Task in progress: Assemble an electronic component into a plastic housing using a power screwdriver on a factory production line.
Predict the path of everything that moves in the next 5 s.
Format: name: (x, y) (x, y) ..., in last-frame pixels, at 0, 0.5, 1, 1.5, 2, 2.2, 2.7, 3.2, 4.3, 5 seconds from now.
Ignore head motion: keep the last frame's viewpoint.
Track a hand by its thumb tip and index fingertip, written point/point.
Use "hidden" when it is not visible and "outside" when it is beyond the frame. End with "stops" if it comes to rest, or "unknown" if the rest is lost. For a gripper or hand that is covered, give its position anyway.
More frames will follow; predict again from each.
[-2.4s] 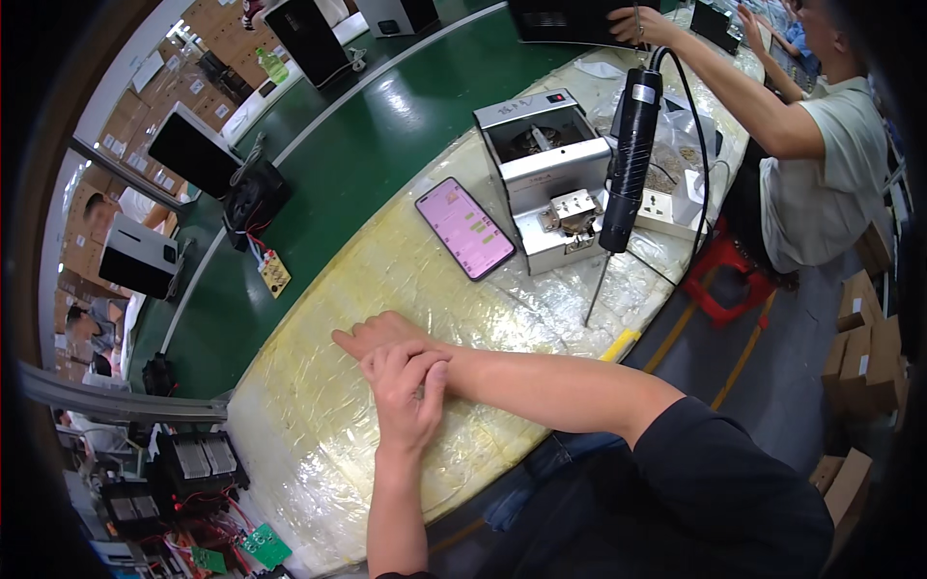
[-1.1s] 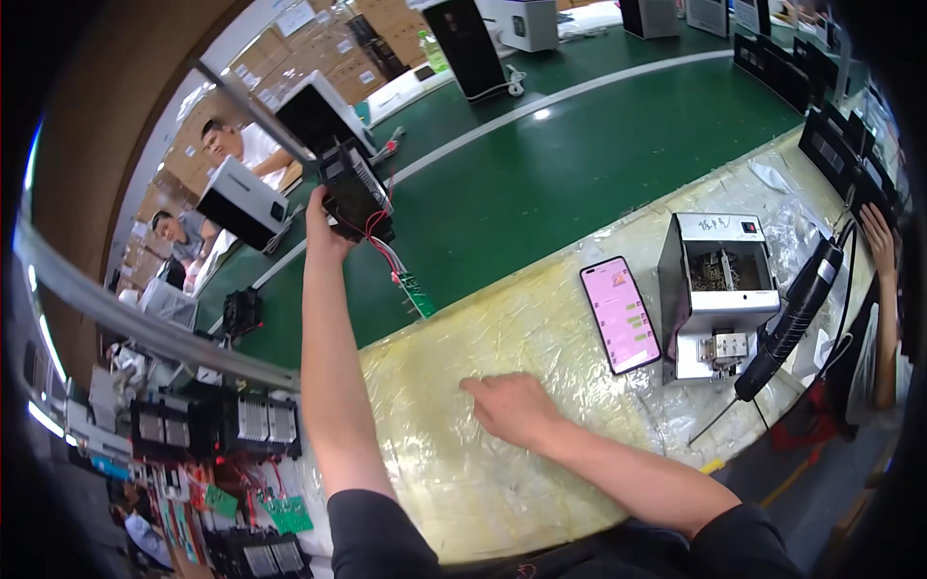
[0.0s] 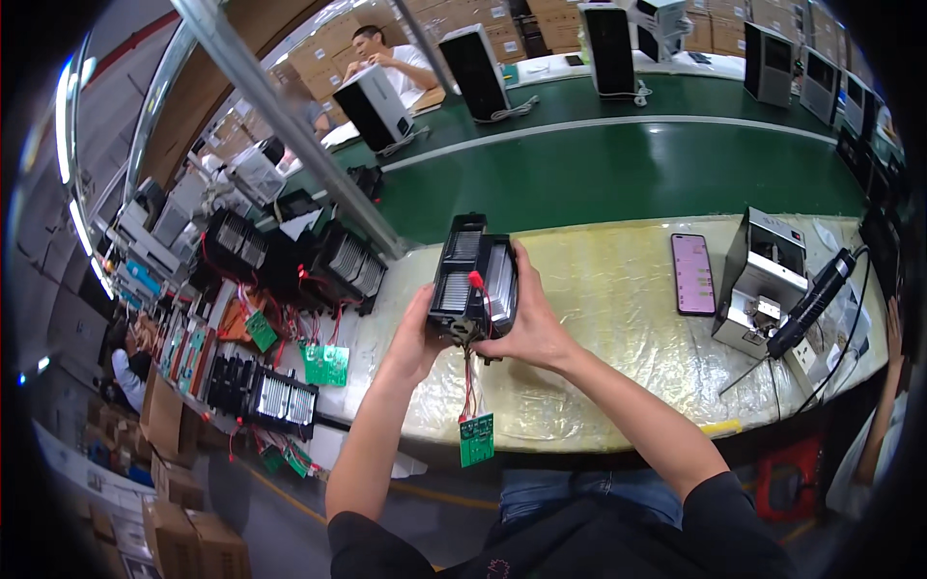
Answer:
black heatsink module with wired circuit board: (474, 282) (476, 287) (395, 337) (297, 400) (306, 403) (303, 409) (318, 405) hidden hidden hidden
left hand: (426, 286)/(450, 282) (469, 284)/(436, 282) (348, 313)/(330, 309) (259, 386)/(246, 384) (270, 399)/(253, 398) (262, 401)/(243, 395) (501, 267)/(491, 278) (559, 249)/(560, 268) (575, 252)/(568, 272) (581, 254)/(572, 273)
right hand: (478, 342)/(518, 240) (474, 343)/(518, 255) (500, 326)/(520, 247) (506, 320)/(516, 256) (510, 318)/(519, 258) (506, 321)/(513, 260) (526, 299)/(515, 279) (568, 273)/(569, 268) (664, 338)/(670, 309) (682, 350)/(699, 316)

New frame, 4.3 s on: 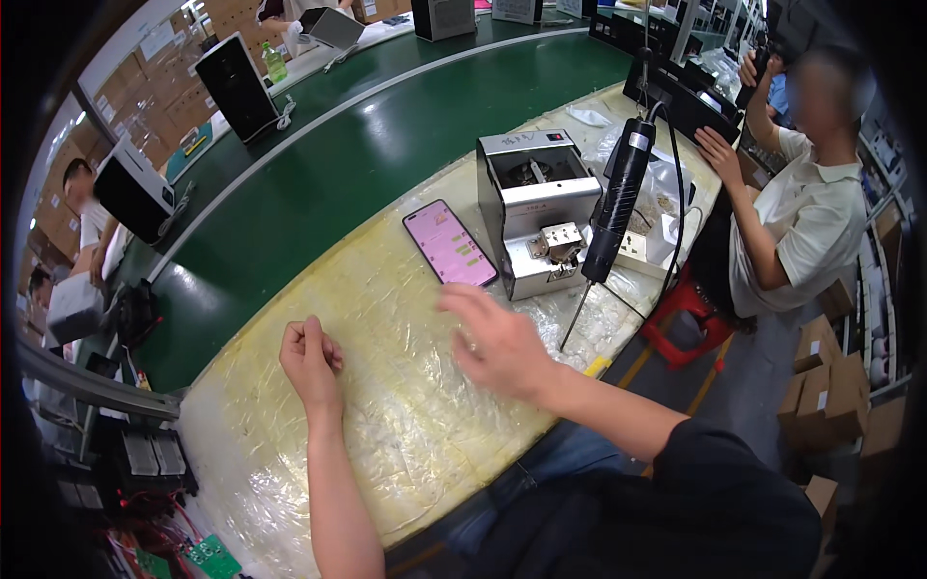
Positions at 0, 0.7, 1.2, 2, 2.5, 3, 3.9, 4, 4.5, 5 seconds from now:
left hand: (308, 315)/(316, 340) (315, 314)/(320, 339) (312, 314)/(317, 337) (325, 303)/(329, 327) (322, 305)/(325, 328) (337, 307)/(339, 329) (305, 326)/(307, 349) (303, 324)/(305, 346) (320, 331)/(322, 353) (333, 333)/(334, 354)
right hand: (455, 345)/(438, 314) (486, 333)/(480, 290) (480, 334)/(479, 297) (480, 327)/(478, 286) (473, 325)/(471, 296) (480, 330)/(477, 295) (457, 339)/(454, 311) (453, 341)/(453, 310) (466, 352)/(466, 326) (491, 347)/(488, 319)

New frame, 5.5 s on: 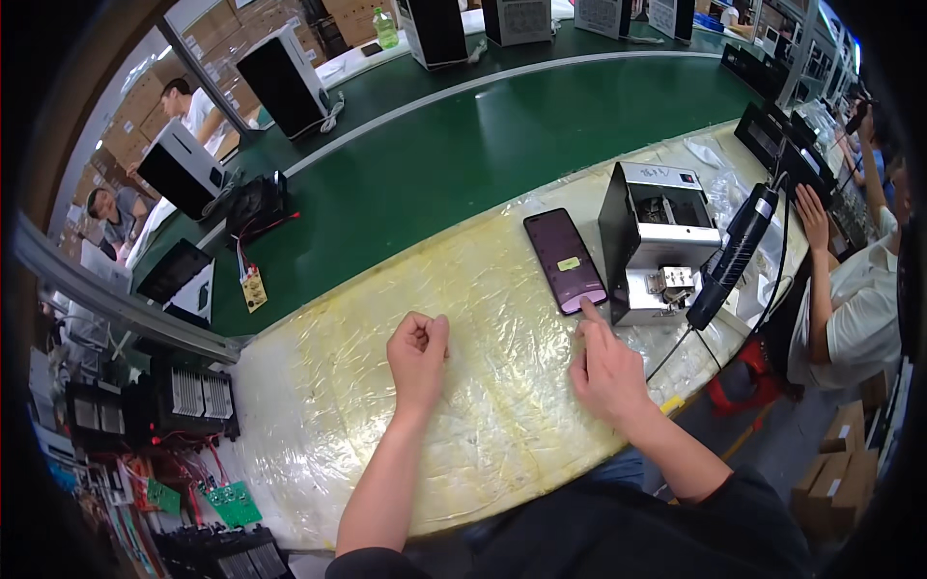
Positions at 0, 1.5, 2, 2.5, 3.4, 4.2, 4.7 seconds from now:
black heatsink module with wired circuit board: (258, 206) (258, 206) (258, 206) (258, 206) (258, 206) (297, 178) (268, 183)
left hand: (442, 318)/(436, 337) (414, 315)/(413, 336) (412, 323)/(414, 345) (419, 327)/(419, 344) (446, 325)/(441, 343) (306, 180)/(276, 188) (242, 170)/(259, 192)
right hand: (583, 358)/(584, 331) (565, 365)/(569, 334) (566, 364)/(570, 334) (565, 363)/(569, 332) (567, 362)/(564, 338) (403, 363)/(401, 356) (400, 360)/(400, 354)

